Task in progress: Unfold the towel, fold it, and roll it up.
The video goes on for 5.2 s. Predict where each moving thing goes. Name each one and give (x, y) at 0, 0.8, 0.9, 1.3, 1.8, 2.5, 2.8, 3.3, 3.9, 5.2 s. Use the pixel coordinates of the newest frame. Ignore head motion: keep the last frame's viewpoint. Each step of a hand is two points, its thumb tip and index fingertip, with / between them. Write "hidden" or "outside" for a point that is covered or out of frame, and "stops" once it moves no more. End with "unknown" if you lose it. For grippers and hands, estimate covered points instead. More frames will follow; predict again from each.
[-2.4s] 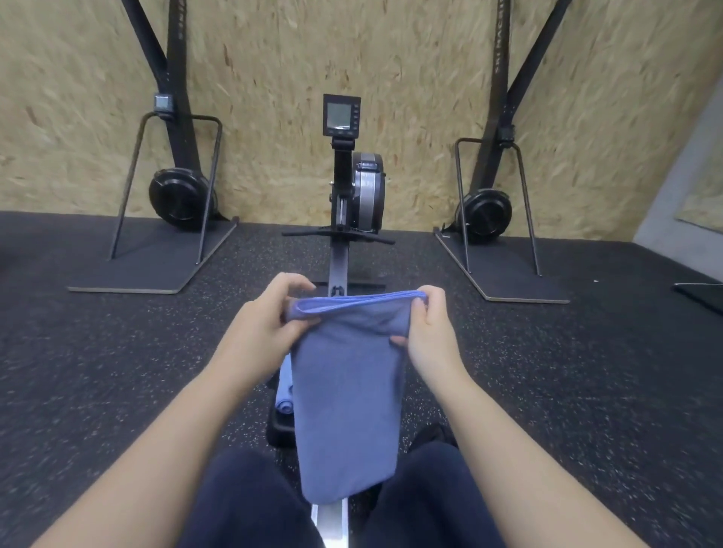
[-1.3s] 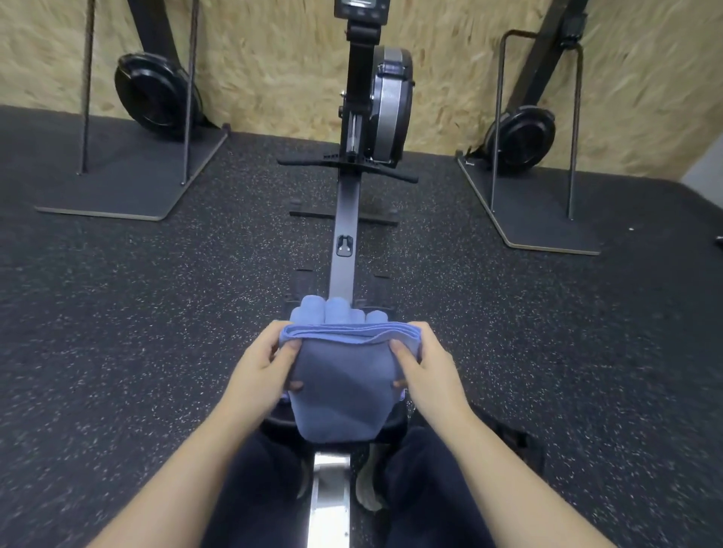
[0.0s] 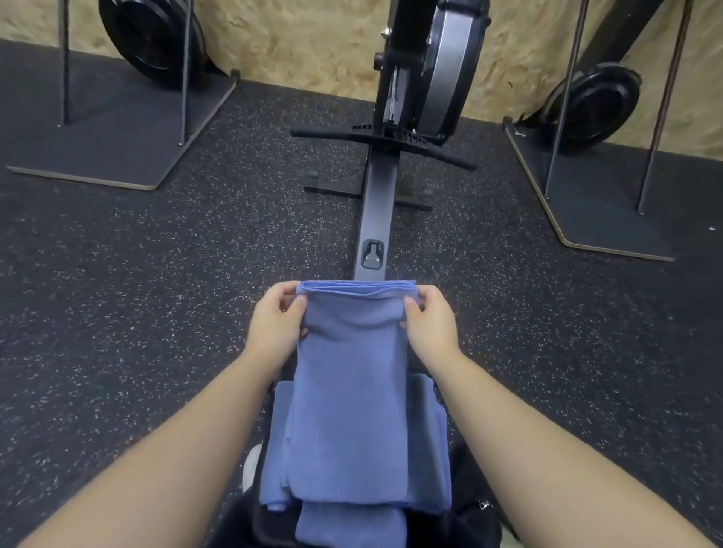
blue towel: (351, 390) (347, 418) (347, 418) (348, 412) (349, 409) (348, 413) (348, 409) (348, 407) (350, 406) (345, 415)
left hand: (301, 294)/(308, 285) (314, 458)/(318, 440) (319, 465)/(325, 455) (310, 492)/(325, 464) (294, 476)/(307, 457) (303, 479)/(312, 477) (309, 464)/(312, 455) (310, 455)/(317, 446) (316, 454)/(311, 461) (314, 478)/(320, 464)
right hand: (408, 298)/(404, 294) (355, 491)/(351, 460) (347, 507)/(349, 466) (325, 494)/(343, 462) (404, 472)/(400, 451) (392, 483)/(384, 466) (398, 475)/(384, 459) (387, 475)/(384, 452) (414, 459)/(405, 449) (386, 399)/(383, 386)

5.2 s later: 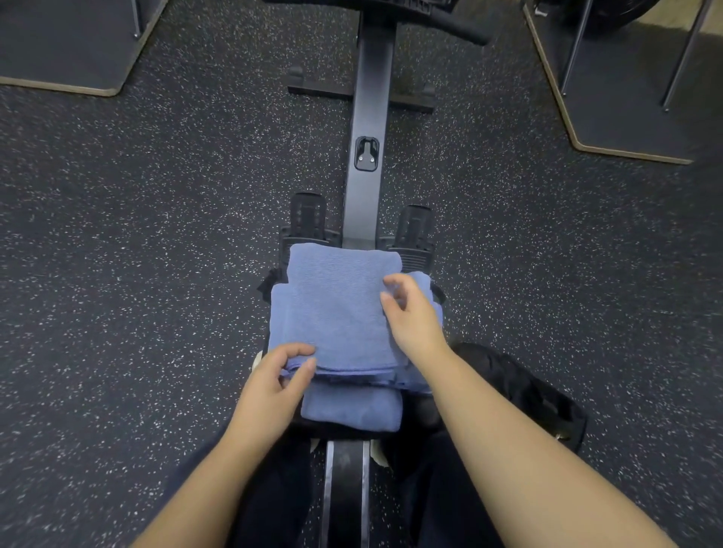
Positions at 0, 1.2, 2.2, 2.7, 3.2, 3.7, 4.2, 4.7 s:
left hand: (313, 362)/(317, 350) (309, 371)/(314, 356) (302, 353)/(309, 351) (296, 332)/(303, 326) (291, 329)/(293, 331) (291, 333)/(295, 340) (296, 342)/(315, 340) (325, 336)/(323, 332)
right hand: (383, 292)/(380, 280) (402, 352)/(399, 328) (371, 362)/(358, 345) (401, 348)/(394, 331) (396, 345)/(394, 329) (394, 330)/(393, 349) (395, 336)/(386, 334) (360, 346)/(363, 328)

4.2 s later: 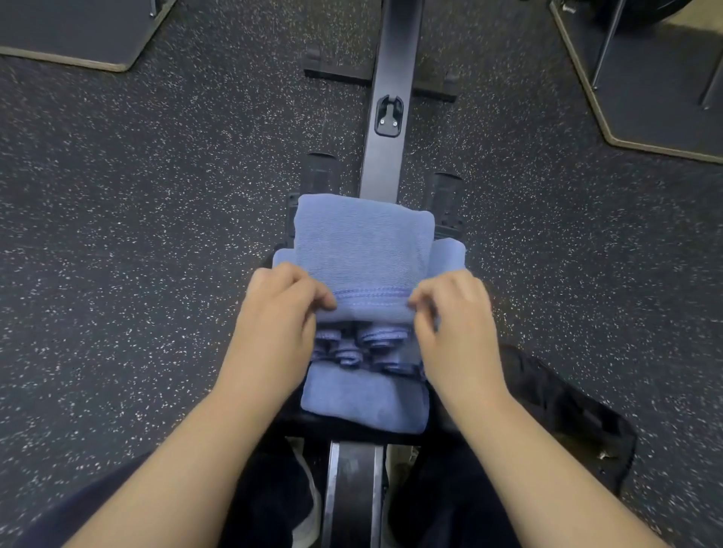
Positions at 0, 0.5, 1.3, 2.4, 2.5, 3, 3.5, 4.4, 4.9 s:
blue towel: (364, 260) (363, 257) (364, 249) (365, 239) (364, 238) (365, 228) (364, 223) (368, 205) (374, 207)
left hand: (300, 305)/(324, 304) (338, 297)/(334, 296) (312, 264)/(312, 256) (326, 243)/(332, 240) (324, 239)/(330, 237) (305, 230)/(317, 218) (317, 251)/(328, 220) (309, 228)/(328, 192) (298, 234)/(321, 200)
right hand: (426, 306)/(416, 301) (383, 313)/(387, 292) (405, 255)/(400, 272) (406, 259)/(391, 245) (407, 257)/(391, 243) (413, 241)/(406, 239) (412, 241)/(401, 226) (434, 236)/(417, 189) (450, 239)/(440, 197)

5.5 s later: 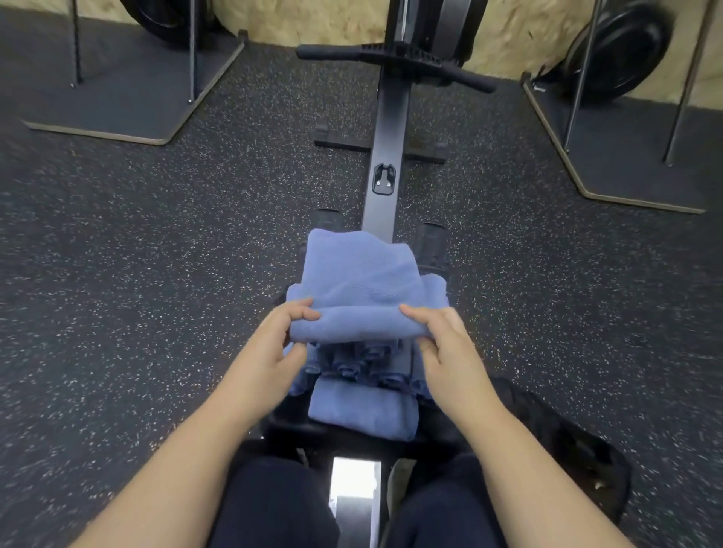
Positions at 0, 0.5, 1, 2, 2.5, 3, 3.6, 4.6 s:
blue towel: (359, 303) (364, 311) (360, 306) (365, 296) (359, 286) (360, 279) (360, 272) (356, 263)
left hand: (297, 342)/(322, 318) (326, 356)/(323, 324) (327, 326)/(322, 316) (350, 341)/(348, 310) (339, 299)/(342, 289) (334, 288)/(344, 283) (348, 298)/(354, 276) (338, 281)/(331, 248)
right hand: (420, 334)/(395, 304) (409, 345)/(401, 321) (411, 319)/(400, 312) (416, 303)/(406, 299) (380, 314)/(378, 290) (388, 296)/(373, 278) (389, 274)/(373, 263) (389, 285)/(382, 258)

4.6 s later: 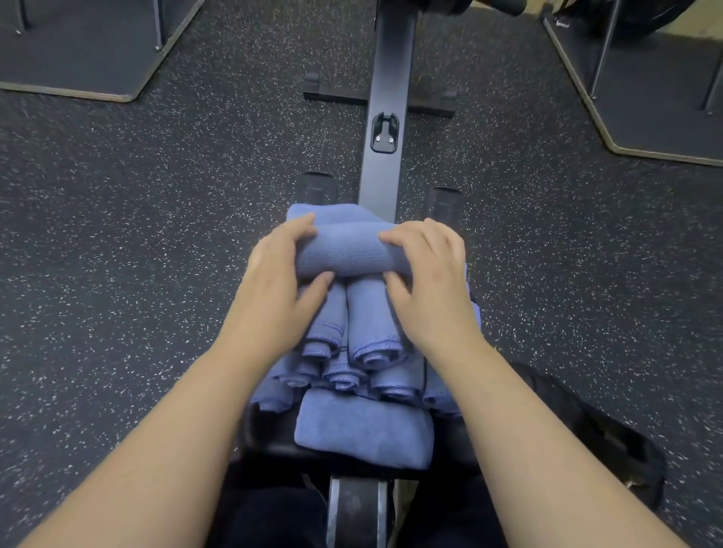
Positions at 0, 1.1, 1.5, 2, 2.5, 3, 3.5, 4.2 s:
blue towel: (350, 245) (353, 239) (352, 243) (347, 314) (348, 320) (348, 301) (329, 287) (369, 242)
left hand: (327, 271)/(315, 226) (315, 268)/(318, 216) (303, 276)/(301, 214) (297, 342)/(309, 287) (313, 350)/(315, 306) (321, 314)/(304, 289) (325, 291)/(275, 266) (363, 273)/(371, 214)
right hand: (395, 273)/(384, 238) (396, 267)/(397, 230) (408, 278)/(405, 234) (412, 341)/(398, 307) (408, 329)/(392, 293) (410, 291)/(413, 268) (351, 319)/(347, 271) (374, 282)/(389, 246)

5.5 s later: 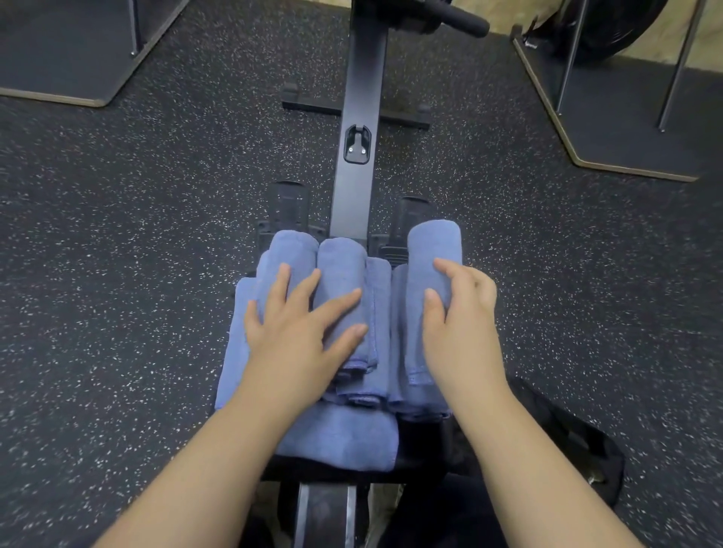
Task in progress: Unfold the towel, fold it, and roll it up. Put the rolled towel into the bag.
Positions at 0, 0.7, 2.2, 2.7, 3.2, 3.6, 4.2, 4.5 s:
blue towel: (430, 288) (391, 296) (391, 300) (391, 300) (391, 300) (391, 300) hidden hidden
black duffel bag: (559, 446) (559, 446) (559, 446) (533, 442) (577, 458) (677, 507) hidden hidden
left hand: (366, 323)/(362, 285) (358, 319)/(360, 285) (488, 348)/(499, 319) (480, 355)/(484, 323) (483, 363)/(488, 330) (599, 484)/(608, 435) unknown
right hand: (428, 287)/(430, 256) (396, 295)/(410, 264) (480, 438)/(484, 413) (473, 435)/(477, 410) (540, 449)/(524, 420) outside unknown

